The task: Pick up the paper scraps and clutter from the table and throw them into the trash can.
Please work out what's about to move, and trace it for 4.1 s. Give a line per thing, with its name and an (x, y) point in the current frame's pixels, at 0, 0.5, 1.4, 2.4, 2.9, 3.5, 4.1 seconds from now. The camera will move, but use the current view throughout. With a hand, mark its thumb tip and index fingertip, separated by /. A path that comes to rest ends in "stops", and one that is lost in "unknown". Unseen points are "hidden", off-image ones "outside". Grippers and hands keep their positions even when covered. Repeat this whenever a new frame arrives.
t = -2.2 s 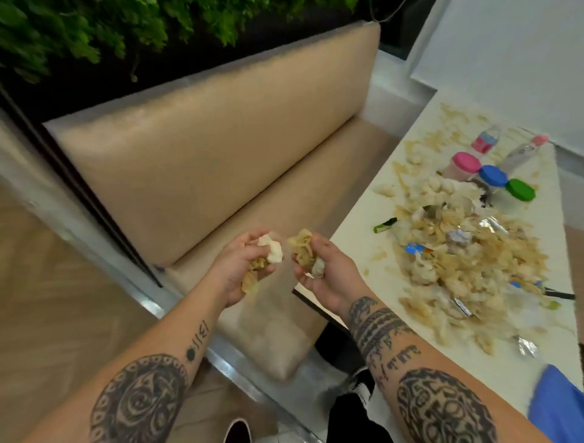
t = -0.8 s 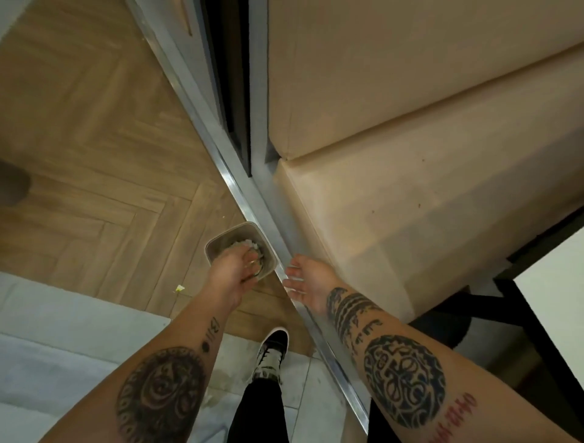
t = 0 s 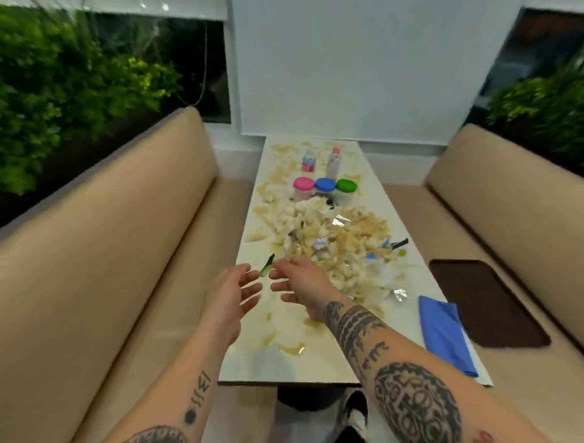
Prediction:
white tissue scrap: hidden hidden (385, 269) (383, 279) (373, 255) hidden hidden
left hand: (247, 268)/(252, 268) (356, 255)/(361, 254) (347, 283)/(353, 282) (346, 277)/(351, 273) (381, 251)/(372, 252) (345, 241)/(347, 264) (362, 264)/(360, 260)
right hand: (276, 262)/(272, 267) (388, 260)/(384, 258) (375, 272)/(376, 278) (379, 292)/(380, 291) (372, 280)/(374, 278) (389, 282)/(391, 276) (411, 281)/(414, 276)

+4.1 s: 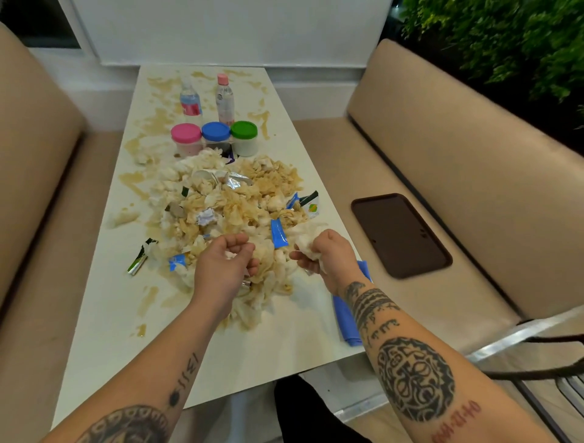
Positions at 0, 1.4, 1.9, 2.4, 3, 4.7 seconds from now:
blue wrapper strip: (278, 233) (287, 225) (273, 279) hidden hidden hidden
small silver wrapper: (245, 283) (243, 283) (212, 268) (159, 292) (93, 332) hidden
left hand: (249, 245)/(247, 239) (246, 282)/(245, 273) (214, 270)/(210, 280) (163, 294)/(161, 308) (103, 327)/(108, 345) outside
right hand: (314, 251)/(316, 246) (287, 229)/(289, 225) (252, 288)/(267, 276) (259, 243)/(258, 254) (77, 317)/(90, 319) outside

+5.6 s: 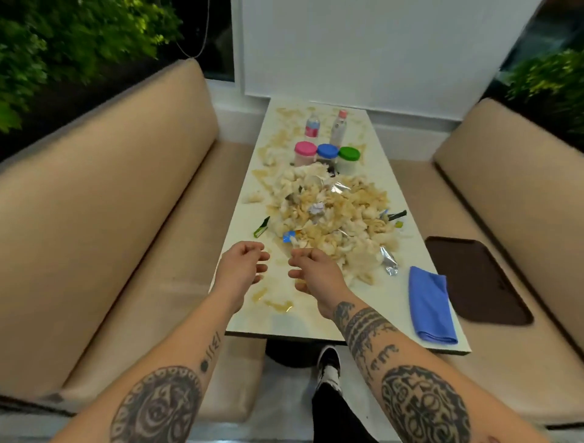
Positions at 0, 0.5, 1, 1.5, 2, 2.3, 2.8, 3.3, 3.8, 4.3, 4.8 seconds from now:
bunch of stained tissue scraps: hidden (317, 281) (313, 264) (310, 269) (320, 260) (325, 254) (334, 245) (306, 238) (300, 241) (305, 240) (306, 237)
bunch of white tissue scraps: hidden (337, 282) (329, 280) (358, 262) (397, 254) (396, 254) (396, 262) (390, 257) (384, 252) (377, 247) (358, 237)
left hand: (256, 250)/(264, 247) (313, 286)/(319, 275) (303, 260)/(314, 256) (316, 253)/(316, 252) (349, 251)/(346, 252) (360, 259)/(352, 257) (338, 224)/(333, 226) (312, 221)/(306, 223) (314, 253)/(305, 239) (308, 245)/(311, 228) (313, 232)/(304, 218)
right hand: (297, 258)/(291, 256) (347, 278)/(342, 273) (334, 286)/(332, 289) (359, 256)/(362, 256) (413, 231)/(399, 246) (391, 247)/(403, 247) (393, 249)/(396, 248) (378, 253)/(383, 253) (373, 246)/(377, 256) (385, 237)/(376, 230) (342, 227)/(353, 227)

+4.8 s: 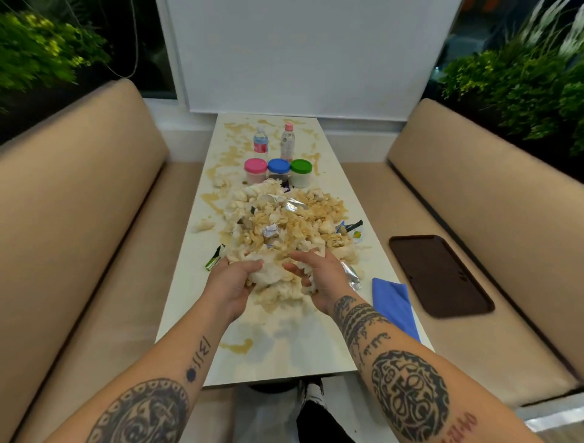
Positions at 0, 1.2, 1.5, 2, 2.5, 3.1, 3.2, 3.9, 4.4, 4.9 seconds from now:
bunch of stained tissue scraps: (257, 270) outside outside outside hidden hidden hidden hidden hidden hidden
bunch of white tissue scraps: (310, 265) outside outside outside hidden hidden hidden hidden hidden hidden
crumpled white tissue bunch: hidden hidden hidden hidden hidden hidden hidden (292, 290) (287, 274) (261, 272)
crumpled white tissue wad: hidden hidden hidden hidden hidden hidden hidden (326, 285) (356, 274) (328, 283)
left hand: (263, 265)/(252, 250) outside outside outside outside (234, 277)/(242, 278) (258, 277)/(265, 277) (289, 298)/(287, 282) (285, 268)/(283, 274) (255, 248)/(261, 248)
right hand: (293, 255)/(306, 253) outside outside outside outside (287, 277)/(282, 272) (313, 281)/(308, 274) (329, 285)/(327, 276) (353, 284)/(346, 271) (319, 285)/(321, 279)

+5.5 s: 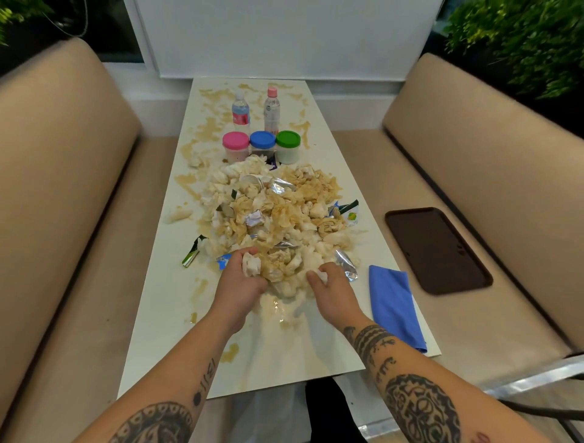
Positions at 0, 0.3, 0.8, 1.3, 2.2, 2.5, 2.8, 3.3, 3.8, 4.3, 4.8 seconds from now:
crumpled white tissue bunch: (251, 265) (258, 266) (294, 265) (271, 275) (246, 258) (267, 257) (294, 257) (230, 283) (129, 328) outside outside
crumpled white tissue wad: (320, 276) (332, 268) (328, 275) (358, 277) (336, 270) (330, 269) (328, 265) (279, 279) (195, 316) outside outside
left hand: (262, 285)/(260, 250) (260, 280)/(269, 254) (308, 265)/(310, 261) (279, 274)/(271, 261) (251, 245)/(262, 266) (278, 250)/(285, 260) (308, 250)/(303, 244) (232, 268)/(241, 264) (118, 316)/(131, 308) outside outside
right hand: (309, 271)/(315, 270) (327, 269)/(324, 268) (327, 274)/(316, 263) (355, 274)/(347, 278) (316, 260)/(324, 261) (325, 271)/(327, 269) (307, 266)/(312, 266) (260, 268)/(265, 256) (188, 310)/(181, 300) outside outside

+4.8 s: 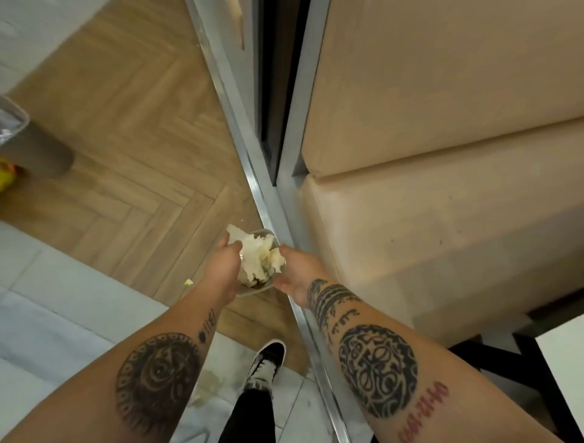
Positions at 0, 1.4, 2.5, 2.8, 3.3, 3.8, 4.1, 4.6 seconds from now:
left hand: (240, 244)/(234, 233) outside outside outside outside outside outside outside
right hand: (275, 247)/(274, 254) outside outside outside outside outside outside outside

